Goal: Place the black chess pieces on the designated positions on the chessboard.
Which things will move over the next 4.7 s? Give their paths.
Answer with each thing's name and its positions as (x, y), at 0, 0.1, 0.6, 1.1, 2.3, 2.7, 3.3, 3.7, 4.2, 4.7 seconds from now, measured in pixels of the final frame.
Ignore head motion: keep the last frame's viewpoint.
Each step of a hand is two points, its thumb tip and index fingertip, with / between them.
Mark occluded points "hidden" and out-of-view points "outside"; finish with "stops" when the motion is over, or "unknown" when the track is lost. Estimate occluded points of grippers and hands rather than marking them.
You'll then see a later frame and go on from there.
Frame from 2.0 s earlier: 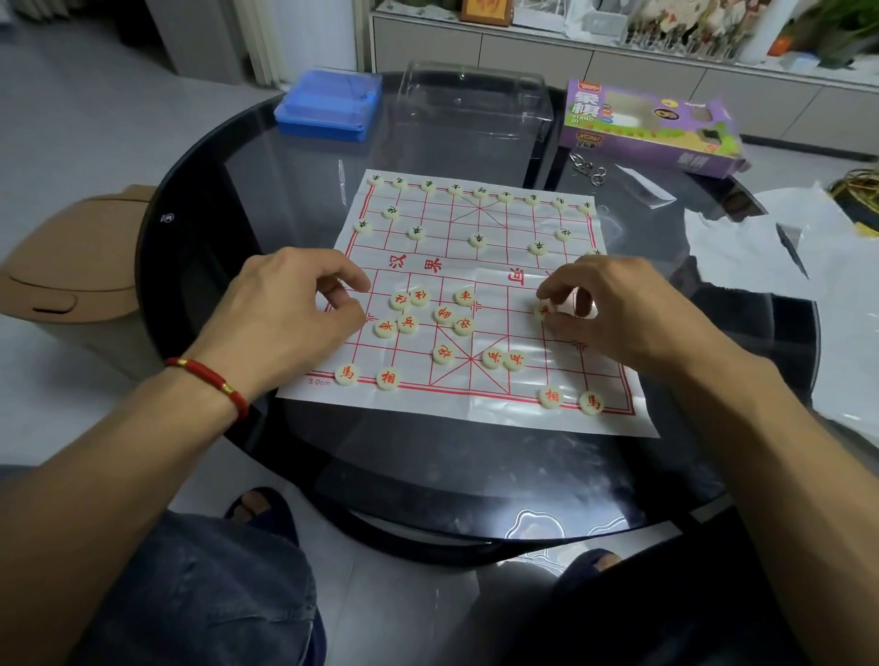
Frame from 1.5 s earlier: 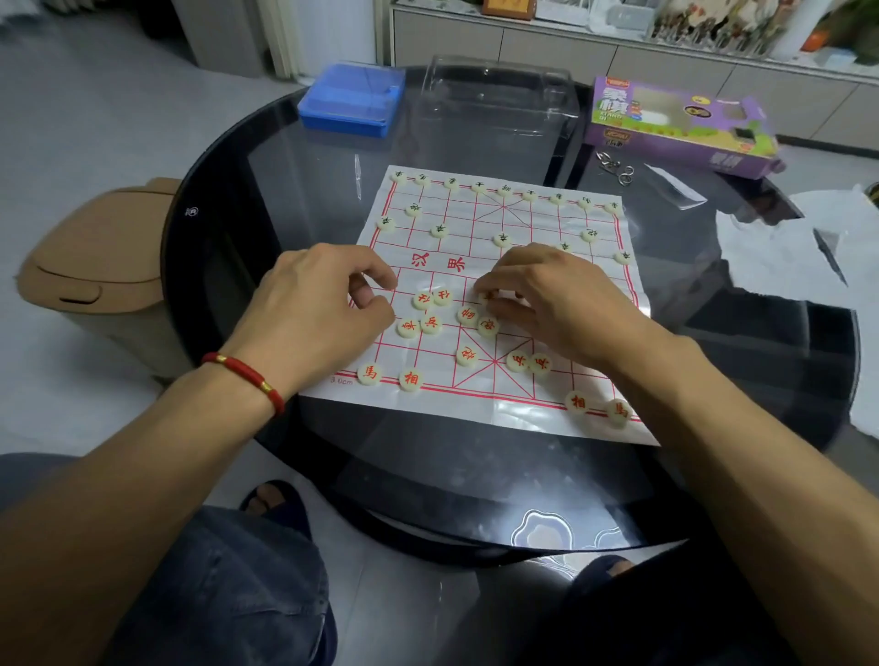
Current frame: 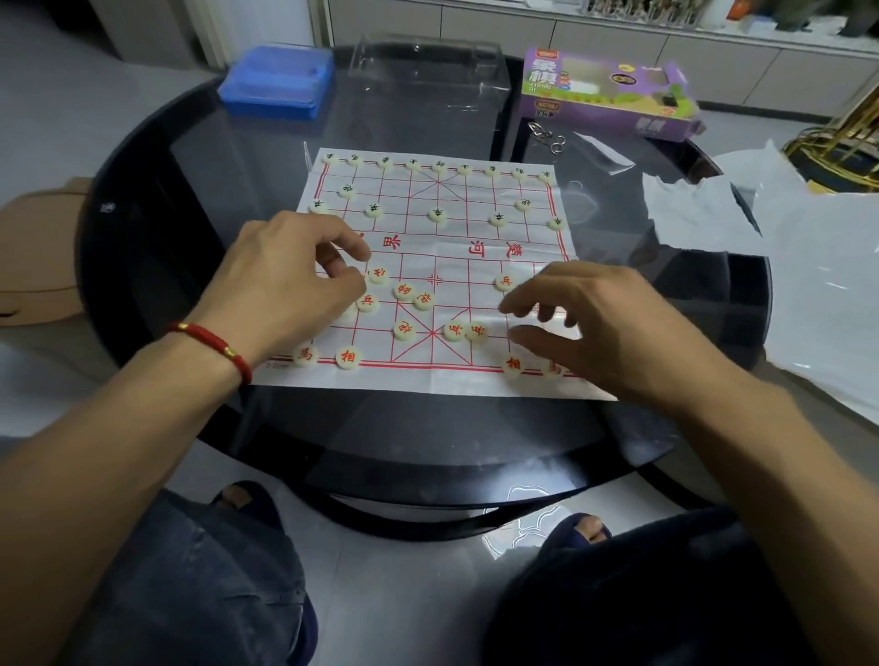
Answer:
red soldier chess piece: (477, 332) (477, 332) (443, 268) (438, 274) hidden hidden (434, 275) stops
red soldier chess piece: (453, 331) (453, 331) (453, 331) (453, 331) (383, 255) (339, 257) (367, 272) stops
red cannon chess piece: (424, 301) (424, 301) (424, 301) (424, 301) (424, 301) (424, 301) (424, 301) (424, 301) (423, 298) (414, 278)
red soldier chess piece: (367, 302) (367, 302) (367, 302) (367, 302) (367, 302) (368, 301) (373, 319) stops
red advisor chess piece: (357, 278) (357, 278) (357, 278) (357, 278) hidden (358, 286) (363, 303) stops
left hand: (361, 263)/(371, 247) (359, 262)/(368, 245) (356, 262)/(364, 245) (343, 268)/(350, 248) (381, 251)/(381, 243) (340, 228)/(344, 223) (367, 249)/(375, 246) (368, 251)/(373, 244) (337, 256)/(349, 242) (377, 256)/(385, 247)
right hand: (512, 329)/(501, 304) (486, 324)/(471, 299) (439, 268)/(436, 249) (447, 267)/(423, 252) (374, 266)/(382, 245) (364, 315)/(371, 280) (423, 283)/(414, 264) (439, 284)/(425, 267) (419, 299)/(416, 273) (419, 288)/(403, 261)

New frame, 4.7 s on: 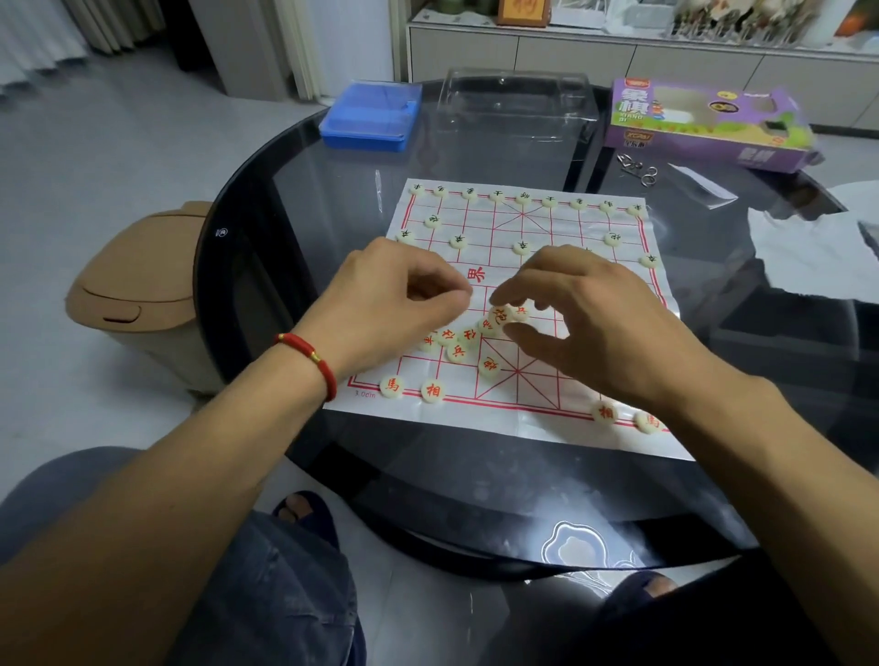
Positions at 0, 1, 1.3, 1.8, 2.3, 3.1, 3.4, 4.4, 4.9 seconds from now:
red cannon chess piece: (503, 314) (642, 356) (641, 354) (642, 351) hidden hidden hidden (637, 355) hidden
red cannon chess piece: (489, 365) (489, 365) (489, 365) (489, 365) (488, 364) (397, 313) (405, 324) stops
red soldier chess piece: (457, 352) (457, 352) (457, 352) (457, 352) (457, 352) (457, 352) (457, 352) (468, 358) (375, 283)
left hand: (469, 292)/(476, 283) (473, 284)/(479, 250) (467, 284)/(473, 247) (458, 280)/(466, 247) (409, 303)/(425, 286) (404, 292)/(416, 287) (419, 302)/(431, 285) (428, 307)/(437, 282) (383, 269)/(379, 269)
right hand: (508, 325)/(493, 297) (648, 364)/(634, 345) (646, 365)/(632, 341) (642, 361)/(629, 333) (482, 361)/(486, 336) (504, 300)/(494, 289) (498, 316)/(486, 304) (467, 358)/(462, 335) (493, 303)/(485, 280)

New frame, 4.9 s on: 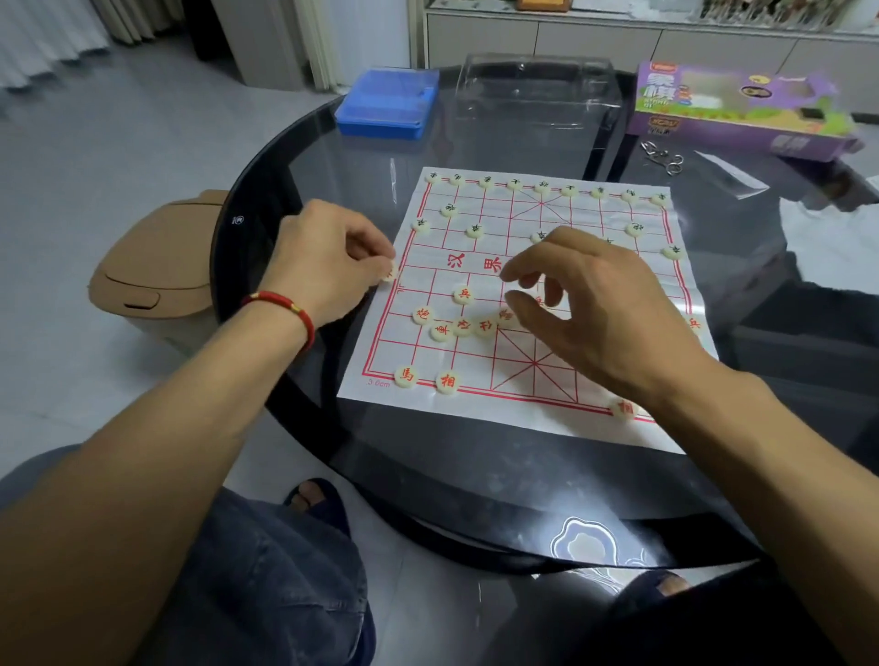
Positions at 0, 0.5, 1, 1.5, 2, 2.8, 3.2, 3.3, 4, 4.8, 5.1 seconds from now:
red advisor chess piece: (486, 327) (486, 327) (494, 325) (546, 351) (550, 366) (582, 396) (579, 398) stops
red advisor chess piece: (463, 327) (463, 327) (463, 327) (476, 344) (490, 362) (488, 383) stops
red general chess piece: (507, 317) (507, 317) (507, 317) (507, 317) (507, 317) (507, 317) (507, 317) (507, 317) (507, 317) (529, 365) (538, 390)
left hand: (398, 257)/(394, 257) (407, 269)/(397, 269) (419, 265)/(431, 257) (471, 312)/(489, 290) (486, 350)/(535, 316) (493, 380)/(547, 327) (495, 385)/(551, 326) (498, 386)/(554, 326) (471, 347)/(513, 300) (471, 327)/(490, 302) (473, 326)/(493, 304)
right hand: (510, 293)/(502, 270) (510, 305)/(494, 288) (495, 330)/(477, 306) (558, 359)/(520, 330) (540, 375)/(527, 349) (580, 405)/(558, 375) (575, 411)/(560, 380) (575, 410)/(559, 381) (573, 360)/(565, 344) (516, 372)/(534, 355) (523, 401)/(545, 376)

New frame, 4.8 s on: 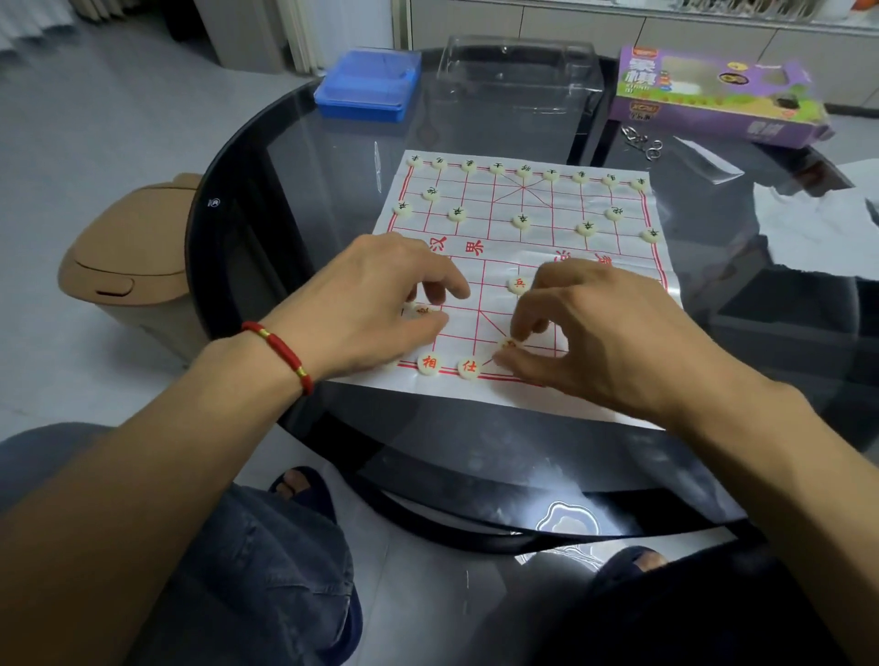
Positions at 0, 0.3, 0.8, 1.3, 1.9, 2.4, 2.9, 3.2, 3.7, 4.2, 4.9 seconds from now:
red general chess piece: (510, 345) (519, 369) (517, 375) stops
red chariot chess piece: (419, 310) (419, 310) (419, 310) (419, 310) (425, 307) (461, 312) (391, 308) (340, 349) (345, 354) stops
left hand: (452, 308)/(472, 283) (454, 307)/(475, 285) (438, 294)/(458, 273) (386, 289)/(409, 260) (406, 296)/(425, 261) (411, 294)/(422, 261) (396, 315)/(399, 295) (356, 342)/(357, 334) (359, 346)/(366, 333) (361, 302)/(363, 293) (386, 178)/(401, 188)
right hand: (496, 351)/(515, 336) (504, 379)/(526, 355) (505, 382)/(518, 361) (498, 335)/(500, 322) (415, 305)/(407, 279) (443, 310)/(446, 292) (386, 327)/(415, 297) (456, 298)/(453, 284) (493, 286)/(485, 280) (607, 247)/(591, 237) (676, 221)/(650, 212)

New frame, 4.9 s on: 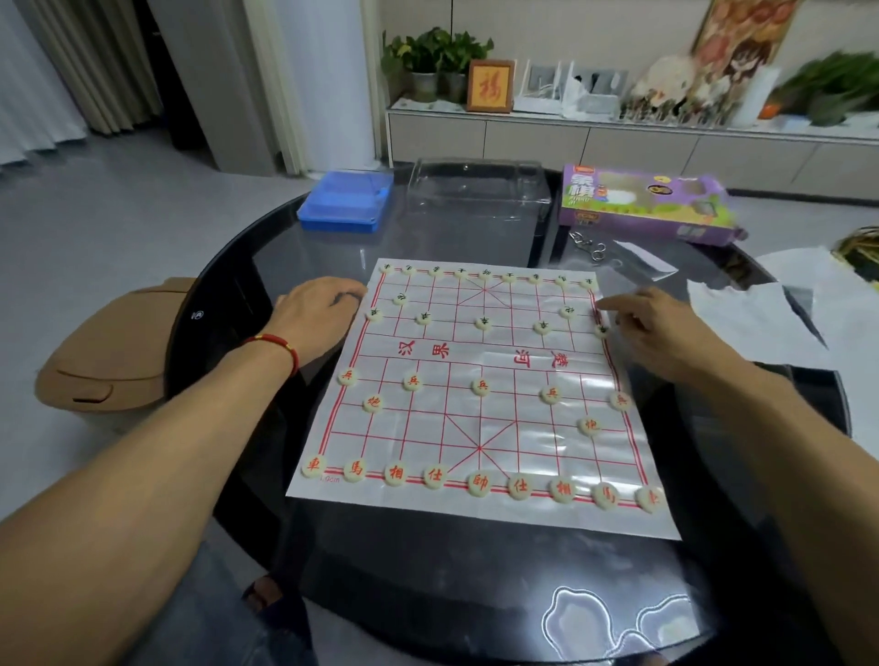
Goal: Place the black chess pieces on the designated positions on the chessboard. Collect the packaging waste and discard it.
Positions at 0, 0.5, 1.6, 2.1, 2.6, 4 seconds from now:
clear plastic tray: (478, 192) (478, 192) (482, 188) (476, 172) (470, 154) (411, 220)
metal wire puzzle: (581, 242) (581, 242) hidden (582, 227) (589, 157) (500, 210)
left hand: (357, 291)/(372, 297) (357, 289)/(374, 292) (471, 190)/(452, 189) unknown
right hand: (620, 318)/(598, 308) (618, 311)/(598, 300) (581, 226)/(581, 232) (582, 214)/(581, 224) (601, 146)/(593, 150) (606, 239)/(594, 241)

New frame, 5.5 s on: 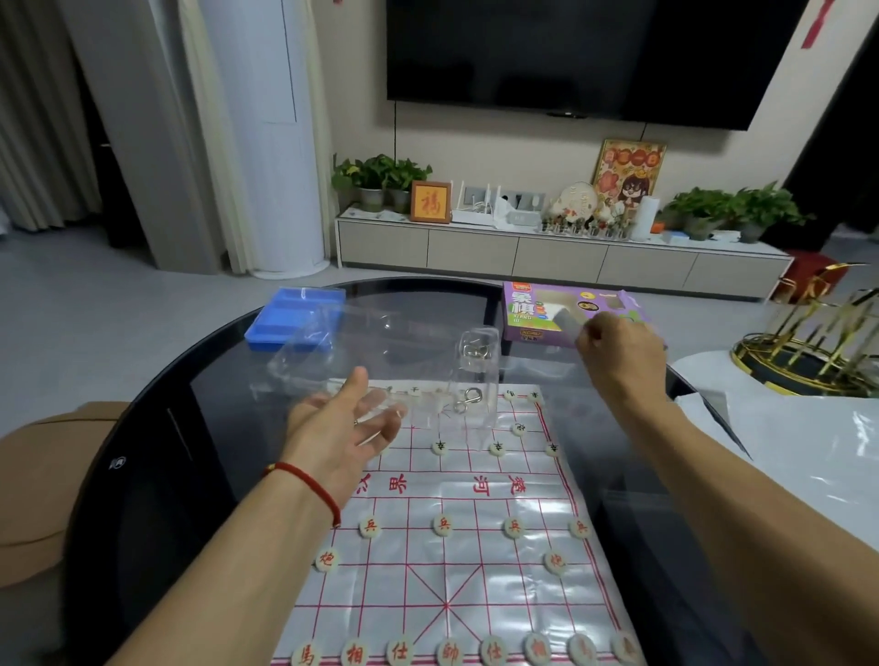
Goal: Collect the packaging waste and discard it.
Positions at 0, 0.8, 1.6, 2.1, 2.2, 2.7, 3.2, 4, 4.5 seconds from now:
clear plastic tray: (391, 364) (410, 360) (489, 331) (488, 333) (489, 330) (485, 325) (517, 361) (504, 364) (550, 386)
blue plastic case: (295, 319) (295, 319) (295, 319) (281, 327) (281, 329) (361, 251) (512, 308) (474, 326) (529, 349)
folded white paper slip: (566, 323) (408, 361) (473, 333) (474, 333) (476, 331) (461, 323) hidden hidden hidden
metal wire puzzle: (477, 350) (498, 329) (570, 327) (571, 329) (573, 326) (571, 336) hidden hidden hidden
small metal wire puzzle ring: (470, 397) (502, 371) (541, 373) (533, 375) (532, 373) hidden hidden hidden hidden
left hand: (372, 370)/(361, 380) (380, 359)/(387, 378) (334, 341)/(309, 320) (331, 353)/(265, 316) (331, 355)/(255, 315) (417, 242)/(339, 219) (574, 288)/(458, 312) (433, 335)/(436, 341) (508, 368)/(495, 354)
right hand: (588, 324)/(595, 349) (503, 331)/(512, 339) (556, 328)/(544, 336) (557, 329)/(556, 335) (559, 328)/(557, 336) (527, 356)/(544, 343) (498, 360)/(515, 341) (535, 352)/(523, 350) (614, 365)/(606, 372)

